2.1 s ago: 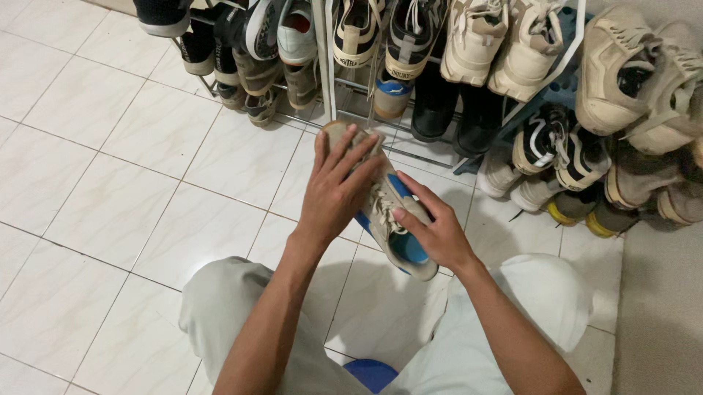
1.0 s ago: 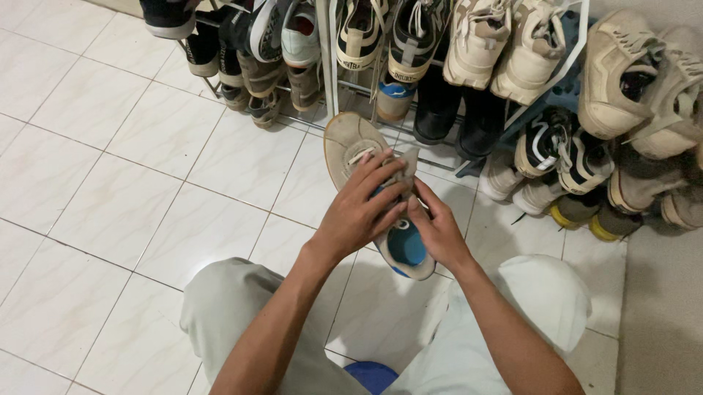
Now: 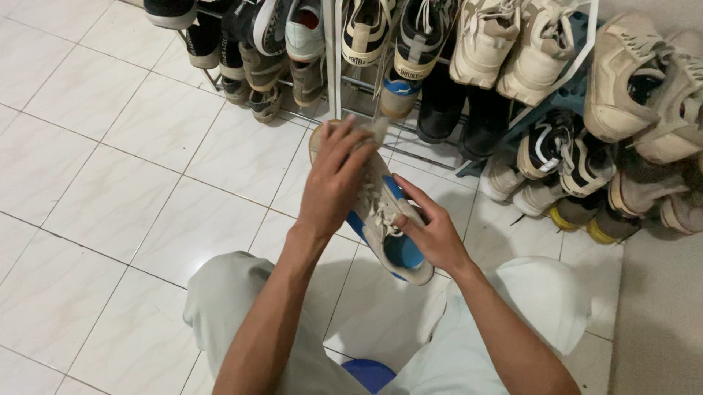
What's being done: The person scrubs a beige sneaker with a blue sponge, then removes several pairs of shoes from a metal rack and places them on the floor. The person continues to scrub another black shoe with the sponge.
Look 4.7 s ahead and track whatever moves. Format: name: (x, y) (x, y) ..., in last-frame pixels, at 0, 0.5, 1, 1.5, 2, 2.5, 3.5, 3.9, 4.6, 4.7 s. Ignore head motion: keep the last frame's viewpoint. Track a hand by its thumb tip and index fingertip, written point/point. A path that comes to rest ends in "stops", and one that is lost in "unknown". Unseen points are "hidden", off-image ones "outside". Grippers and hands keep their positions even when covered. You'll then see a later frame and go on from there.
beige sneaker with blue stripe: (375, 203) (378, 203) (377, 204) (382, 199) (409, 168) (414, 168) (411, 187) (427, 168) (414, 174) (411, 184)
blue and grey cloth sponge: (358, 136) (379, 164) (339, 132) (361, 134) (421, 186) (397, 173) (393, 168) (437, 210) (418, 190) (407, 179)
left hand: (362, 164)/(375, 143) (380, 191)/(395, 174) (343, 152)/(337, 121) (357, 163)/(366, 135) (403, 210)/(421, 188) (400, 194)/(392, 153) (393, 195)/(390, 157) (419, 229)/(442, 204) (404, 208)/(416, 174) (396, 198)/(406, 165)
right hand: (395, 219)/(397, 178) (390, 222)/(399, 175) (394, 218)/(398, 178) (401, 213)/(405, 172) (443, 181)/(440, 161) (448, 176)/(441, 154) (419, 197)/(427, 171) (453, 172)/(441, 155) (443, 180)/(430, 153) (428, 186)/(423, 155)

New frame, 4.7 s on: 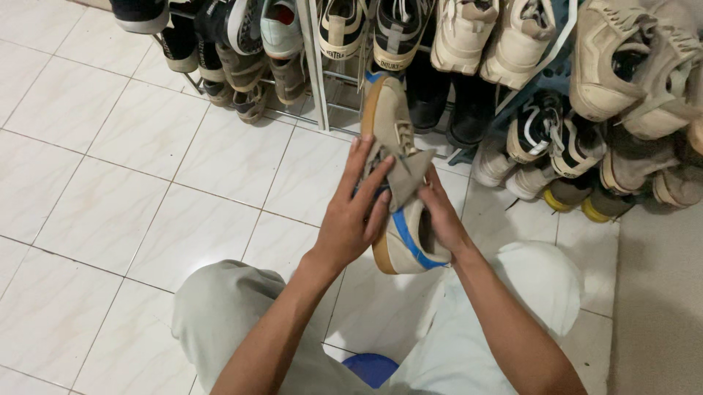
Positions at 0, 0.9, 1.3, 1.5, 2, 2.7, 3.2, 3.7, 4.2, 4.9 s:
beige sneaker with blue stripe: (401, 178) (391, 195) (398, 181) (399, 182) (380, 203) (400, 176) (398, 188) (394, 179) stops
blue and grey cloth sponge: (394, 173) (374, 157) (391, 174) (390, 171) (347, 151) (371, 160) (386, 180) (321, 154) (345, 162) (367, 176)
left hand: (385, 193)/(392, 159) (367, 176)/(363, 138) (384, 194)/(388, 160) (383, 187)/(383, 152) (342, 160)/(336, 126) (363, 183)/(359, 144) (378, 191)/(377, 152) (316, 167)/(305, 117) (362, 174)/(333, 134) (374, 179)/(361, 143)
right hand: (417, 179)/(411, 149) (408, 191)/(401, 161) (409, 189)/(417, 150) (401, 198)/(413, 152) (378, 229)/(389, 166) (404, 194)/(415, 150) (407, 200)/(408, 164) (388, 197)/(415, 148) (386, 198)/(409, 154) (393, 203)/(409, 154)

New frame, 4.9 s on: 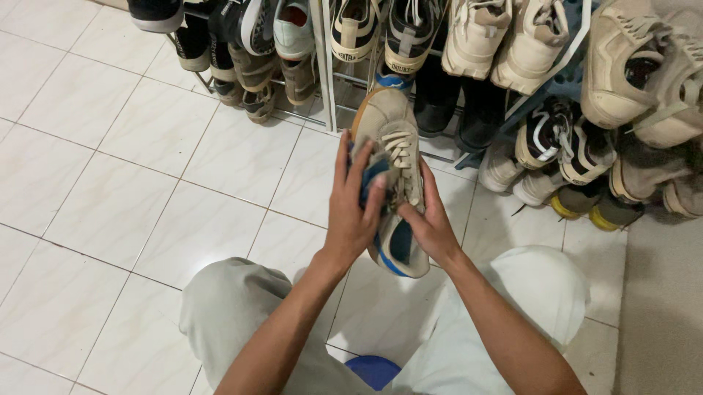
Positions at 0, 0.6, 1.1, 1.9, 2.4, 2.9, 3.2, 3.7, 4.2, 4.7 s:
beige sneaker with blue stripe: (397, 183) (373, 204) (384, 199) (380, 196) (379, 199) (379, 201) (377, 196) (383, 196) (401, 177) (421, 162)
blue and grey cloth sponge: (373, 176) (335, 150) (358, 160) (374, 162) (371, 166) (366, 167) (323, 146) (318, 149) (405, 192) (403, 192)
left hand: (380, 179)/(369, 143) (351, 153)/(329, 120) (375, 178)/(364, 133) (380, 186)/(393, 154) (376, 187)/(390, 161) (374, 192)/(383, 163) (339, 143)/(328, 127) (325, 142)/(321, 130) (411, 210)/(416, 182) (410, 210)/(413, 181)
right hand: (398, 204)/(416, 155) (372, 225)/(388, 169) (374, 226)/(398, 159) (376, 221)/(401, 174) (378, 225)/(400, 175) (383, 226)/(393, 176) (384, 225)/(397, 174) (383, 218)/(402, 167) (439, 173)/(423, 153) (461, 158)/(421, 150)

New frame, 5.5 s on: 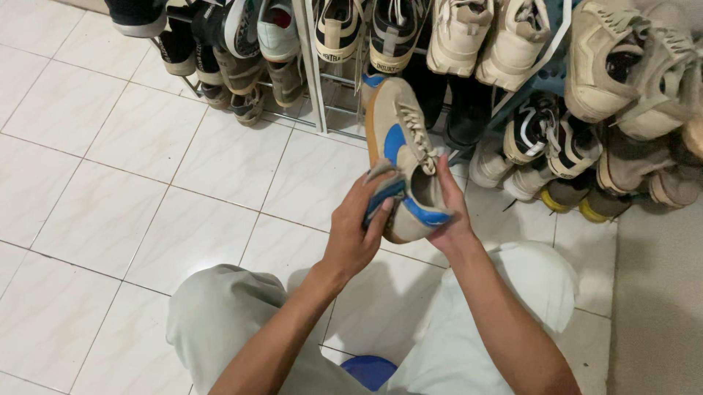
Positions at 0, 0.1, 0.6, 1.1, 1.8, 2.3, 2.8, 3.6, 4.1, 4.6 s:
beige sneaker with blue stripe: (408, 159) (415, 154) (399, 165) (409, 160) (406, 148) (415, 149) (418, 169) (432, 171) (437, 174) (426, 176)
blue and grey cloth sponge: (383, 190) (394, 201) (372, 179) (389, 191) (395, 197) (387, 193) (393, 196) (405, 205) (416, 220) (388, 195)
left hand: (390, 201)/(391, 173) (403, 218)/(405, 187) (377, 183)/(374, 159) (396, 200)/(395, 172) (413, 218)/(399, 178) (412, 228)/(392, 176) (399, 202)/(398, 175) (407, 224)/(416, 187) (414, 243)/(436, 214) (392, 204)/(392, 171)
right hand: (445, 155)/(409, 152) (455, 153)/(414, 151) (434, 160)/(400, 156) (442, 155)/(406, 152) (441, 157)/(435, 140) (433, 154)/(449, 134) (406, 173)/(448, 127) (444, 150)/(455, 145) (461, 142)/(458, 140) (442, 153)/(441, 153)

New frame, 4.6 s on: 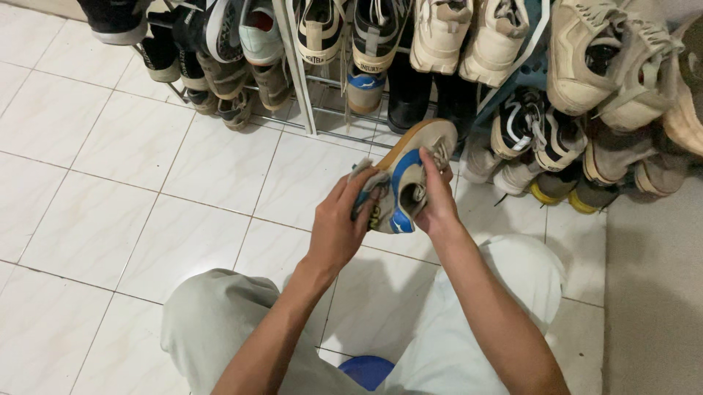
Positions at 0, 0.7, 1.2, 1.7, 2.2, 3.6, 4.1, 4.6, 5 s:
beige sneaker with blue stripe: (411, 173) (412, 173) (408, 177) (364, 155) (367, 186) (370, 203) (372, 200) (376, 191) (371, 194)
blue and grey cloth sponge: (370, 193) (383, 192) (371, 193) (304, 163) (308, 178) (315, 168) (344, 173) (370, 184) (338, 165)
left hand: (375, 202)/(373, 169) (386, 213)/(396, 181) (392, 227)/(393, 182) (345, 191)/(315, 138) (346, 215)/(329, 155) (324, 168)/(318, 144) (359, 189)/(357, 157) (378, 208)/(382, 176) (353, 181)/(345, 142)
right hand: (425, 149)/(425, 149) (431, 151)/(424, 148) (429, 154)/(405, 157) (407, 164)/(419, 159) (377, 234)/(378, 165) (358, 223)/(366, 174) (371, 196)/(374, 167) (399, 170)/(379, 158) (391, 176)/(377, 165)

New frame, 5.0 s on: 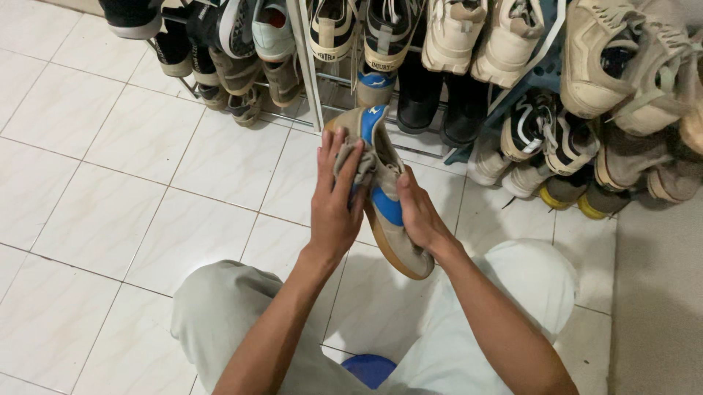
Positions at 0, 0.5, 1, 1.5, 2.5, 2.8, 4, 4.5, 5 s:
beige sneaker with blue stripe: (383, 194) (390, 195) (389, 195) (387, 192) (377, 210) (385, 212) (379, 213) (390, 221) (394, 225)
blue and grey cloth sponge: (353, 165) (373, 166) (382, 180) (403, 207) (308, 157) (348, 174) (334, 183) (336, 195) (339, 186)
left hand: (367, 181)/(362, 141) (380, 189)/(381, 146) (386, 205)/(395, 166) (397, 223)/(419, 193) (315, 162)/(307, 133) (356, 192)/(362, 158) (336, 177)/(341, 162) (341, 185)/(339, 187) (343, 174)/(348, 159)
right hand: (405, 177)/(390, 166) (419, 171)/(387, 166) (416, 171)/(388, 165) (413, 180)/(400, 159) (387, 200)/(379, 174) (388, 195)/(382, 171) (368, 218)/(379, 180) (376, 243)/(378, 195) (379, 233)/(380, 197)

